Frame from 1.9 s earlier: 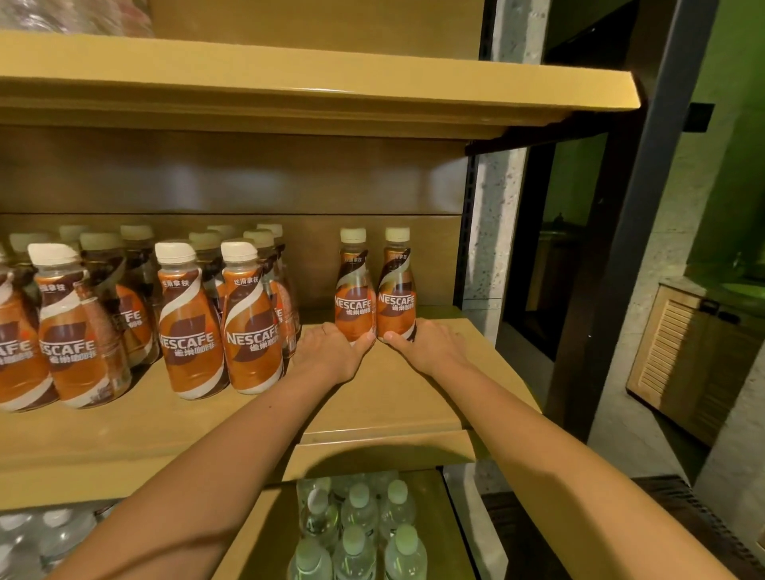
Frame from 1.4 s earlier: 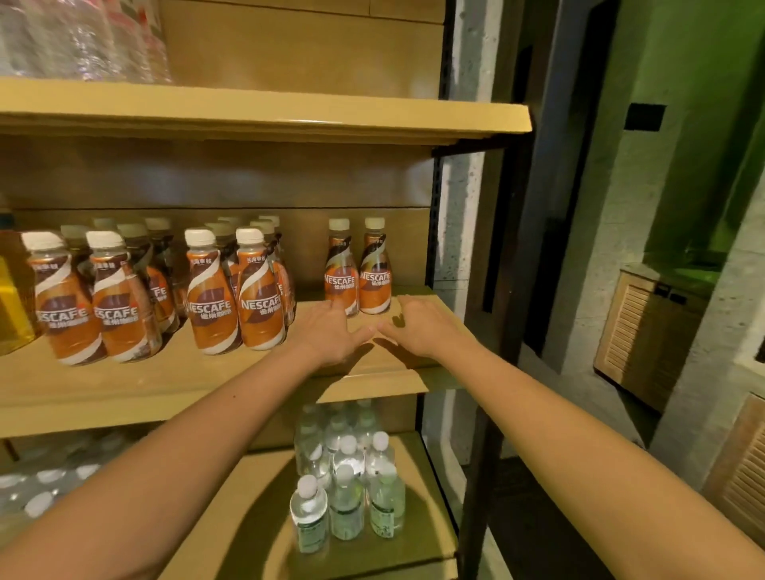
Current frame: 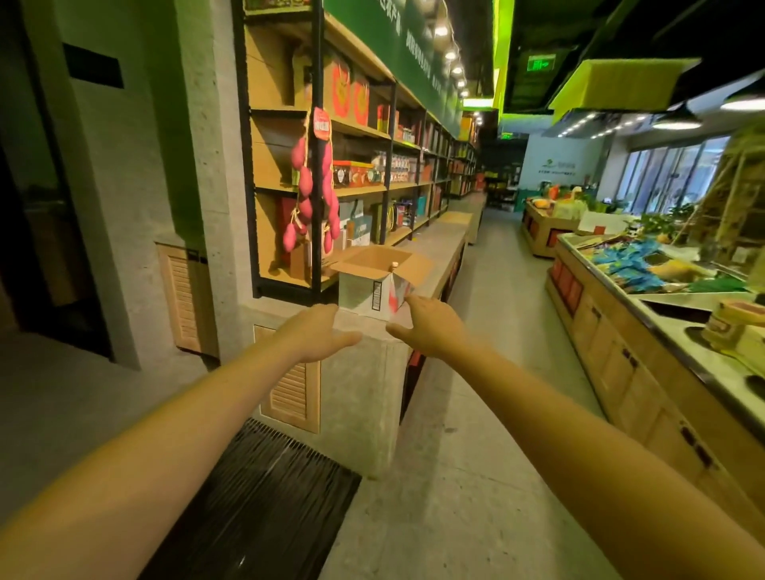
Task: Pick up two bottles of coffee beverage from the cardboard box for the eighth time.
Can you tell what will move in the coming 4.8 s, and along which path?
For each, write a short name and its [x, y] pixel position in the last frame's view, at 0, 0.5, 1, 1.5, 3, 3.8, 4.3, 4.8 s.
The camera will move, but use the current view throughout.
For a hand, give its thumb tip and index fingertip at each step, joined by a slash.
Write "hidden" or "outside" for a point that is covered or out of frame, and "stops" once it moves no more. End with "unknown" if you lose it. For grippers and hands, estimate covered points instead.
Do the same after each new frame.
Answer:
Nescafe coffee bottle: hidden [392, 271] [392, 271] [392, 271] [394, 274] [377, 220] [370, 205] [337, 215]
Nescafe coffee bottle: hidden hidden [400, 261] [400, 261] [404, 275] [387, 219] [381, 204] [353, 210]
left hand: [362, 328]/[345, 303] [375, 249]/[365, 240] [384, 235]/[379, 232] [388, 243]/[384, 238] [397, 272]/[394, 271] [384, 215]/[382, 215] [372, 199]/[369, 198] [329, 204]/[323, 206]
right hand: [383, 322]/[402, 302] [389, 250]/[403, 243] [390, 236]/[399, 233] [391, 245]/[398, 241] [400, 272]/[409, 273] [385, 214]/[388, 213] [374, 200]/[374, 199] [332, 205]/[330, 202]

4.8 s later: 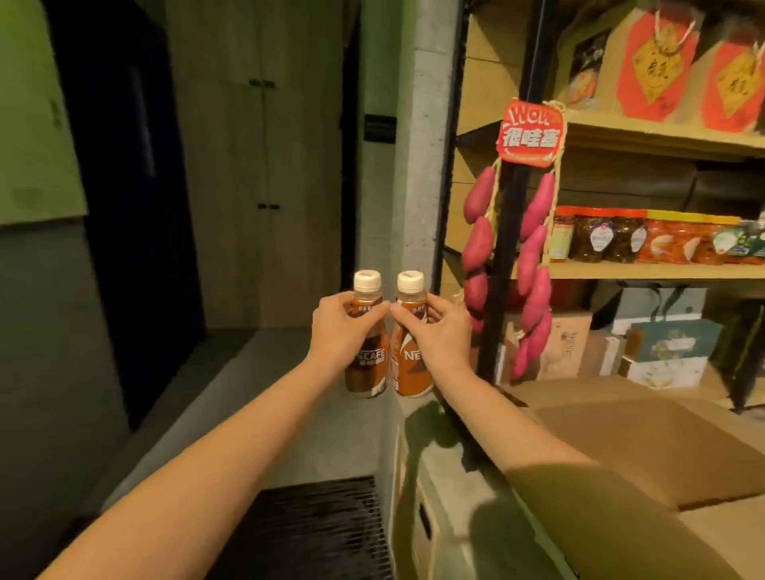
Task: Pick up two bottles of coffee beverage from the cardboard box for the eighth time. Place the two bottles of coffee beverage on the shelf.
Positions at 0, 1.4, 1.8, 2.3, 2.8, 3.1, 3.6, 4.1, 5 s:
Nescafe coffee bottle: [367, 335] hidden hidden hidden outside outside outside outside outside
Nescafe coffee bottle: [411, 335] hidden hidden hidden outside outside outside outside outside

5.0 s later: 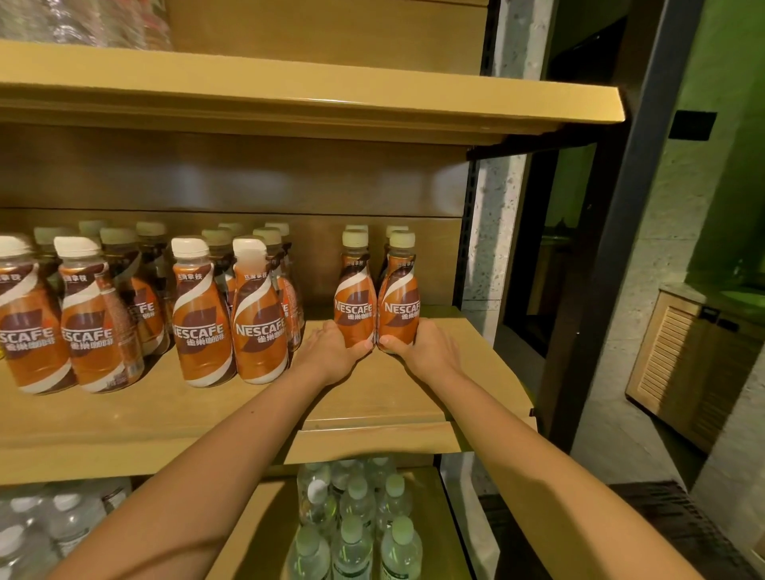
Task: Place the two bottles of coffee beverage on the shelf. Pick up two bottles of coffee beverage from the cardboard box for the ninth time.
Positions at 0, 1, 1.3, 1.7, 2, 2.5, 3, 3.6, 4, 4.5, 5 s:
left hand: [380, 338]/[350, 330] outside unknown
right hand: [377, 336]/[401, 334] outside unknown

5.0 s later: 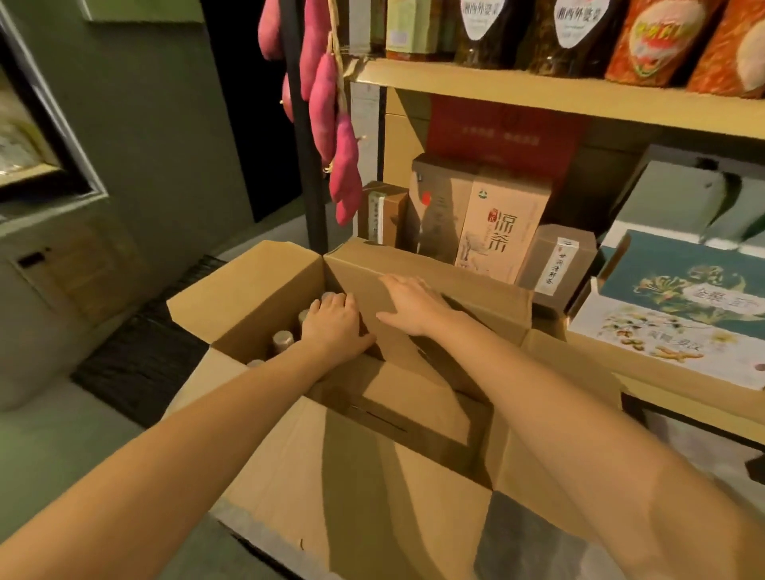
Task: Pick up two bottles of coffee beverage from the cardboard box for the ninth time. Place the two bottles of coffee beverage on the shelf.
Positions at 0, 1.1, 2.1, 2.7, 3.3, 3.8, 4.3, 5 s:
Nescafe coffee bottle: [305, 318] [315, 328] [285, 270] outside outside outside outside outside
Nescafe coffee bottle: [327, 298] [330, 315] [314, 251] outside outside outside outside outside
left hand: [377, 326]/[357, 289] [320, 327]/[292, 332] [288, 252]/[271, 251] outside outside outside outside outside
right hand: [375, 310]/[377, 272] [323, 319]/[327, 305] [298, 238]/[305, 226] outside outside outside outside outside

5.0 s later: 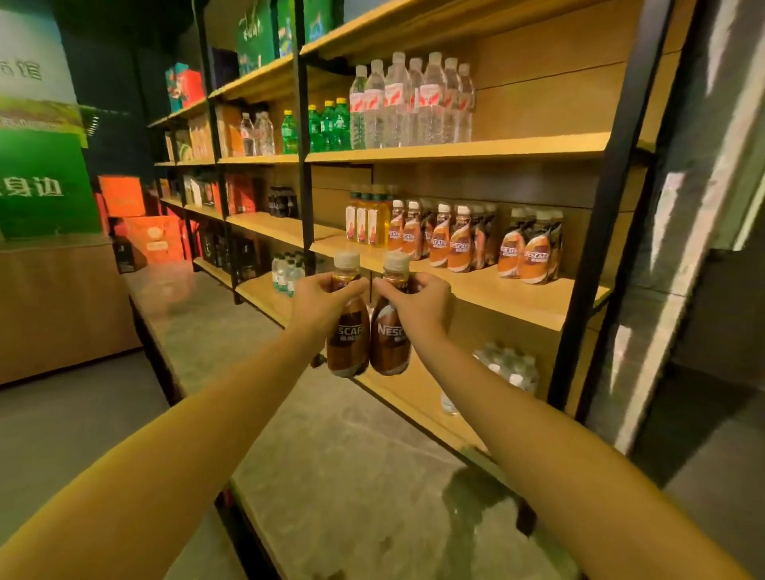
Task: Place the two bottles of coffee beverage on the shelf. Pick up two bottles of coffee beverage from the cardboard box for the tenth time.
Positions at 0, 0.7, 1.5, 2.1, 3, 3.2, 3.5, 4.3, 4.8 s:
Nescafe coffee bottle: [347, 316] [454, 242] [495, 246] [502, 249] [511, 248] [505, 246] [483, 238] hidden hidden
Nescafe coffee bottle: [391, 316] [479, 250] [515, 249] [520, 250] [531, 250] [523, 248] [502, 243] hidden hidden
left hand: [373, 275]/[367, 277] [468, 221]/[467, 221] [508, 228]/[512, 227] [503, 277]/[493, 287] [512, 273]/[503, 280] [506, 274]/[497, 267] [490, 276]/[495, 261] outside unknown
right hand: [379, 273]/[390, 279] [479, 223]/[498, 230] [517, 228]/[534, 231] [502, 275]/[523, 297] [517, 278]/[546, 288] [511, 278]/[545, 280] [506, 289]/[541, 284] unknown

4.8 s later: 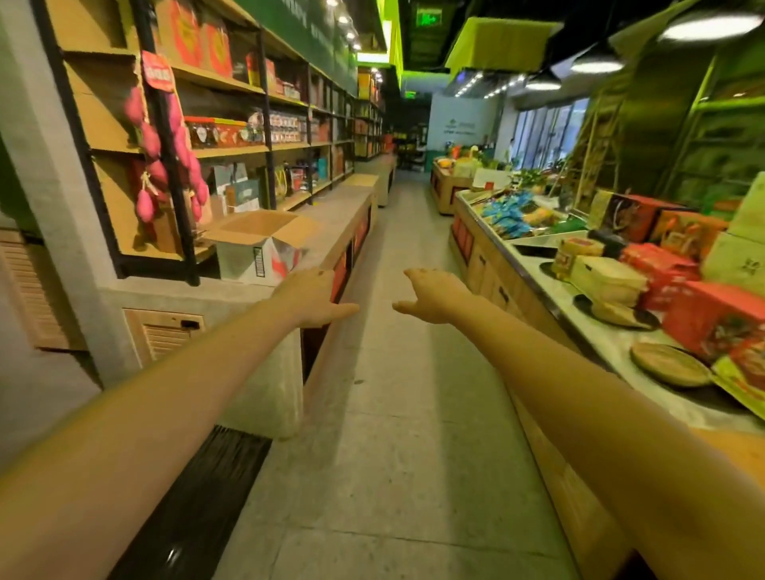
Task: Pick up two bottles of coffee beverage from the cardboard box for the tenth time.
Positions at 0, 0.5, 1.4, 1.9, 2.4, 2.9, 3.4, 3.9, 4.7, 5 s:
Nescafe coffee bottle: hidden hidden hidden hidden hidden hidden hidden [266, 232] [256, 257] [253, 256]
left hand: [365, 302]/[335, 283] [392, 236]/[378, 218] [391, 196]/[379, 189] [361, 180]/[350, 172] [318, 178]/[304, 172] [286, 189]/[270, 185] [275, 209]/[264, 209] [264, 229]/[259, 229] [267, 249]/[267, 258] [257, 252]/[263, 264]
right hand: [394, 301]/[411, 267] [413, 240]/[424, 222] [399, 198]/[402, 190] [363, 181]/[364, 174] [317, 179]/[312, 173] [284, 192]/[273, 187] [269, 207]/[255, 202] [260, 232]/[245, 232] [261, 257]/[249, 262] [258, 256]/[249, 260]

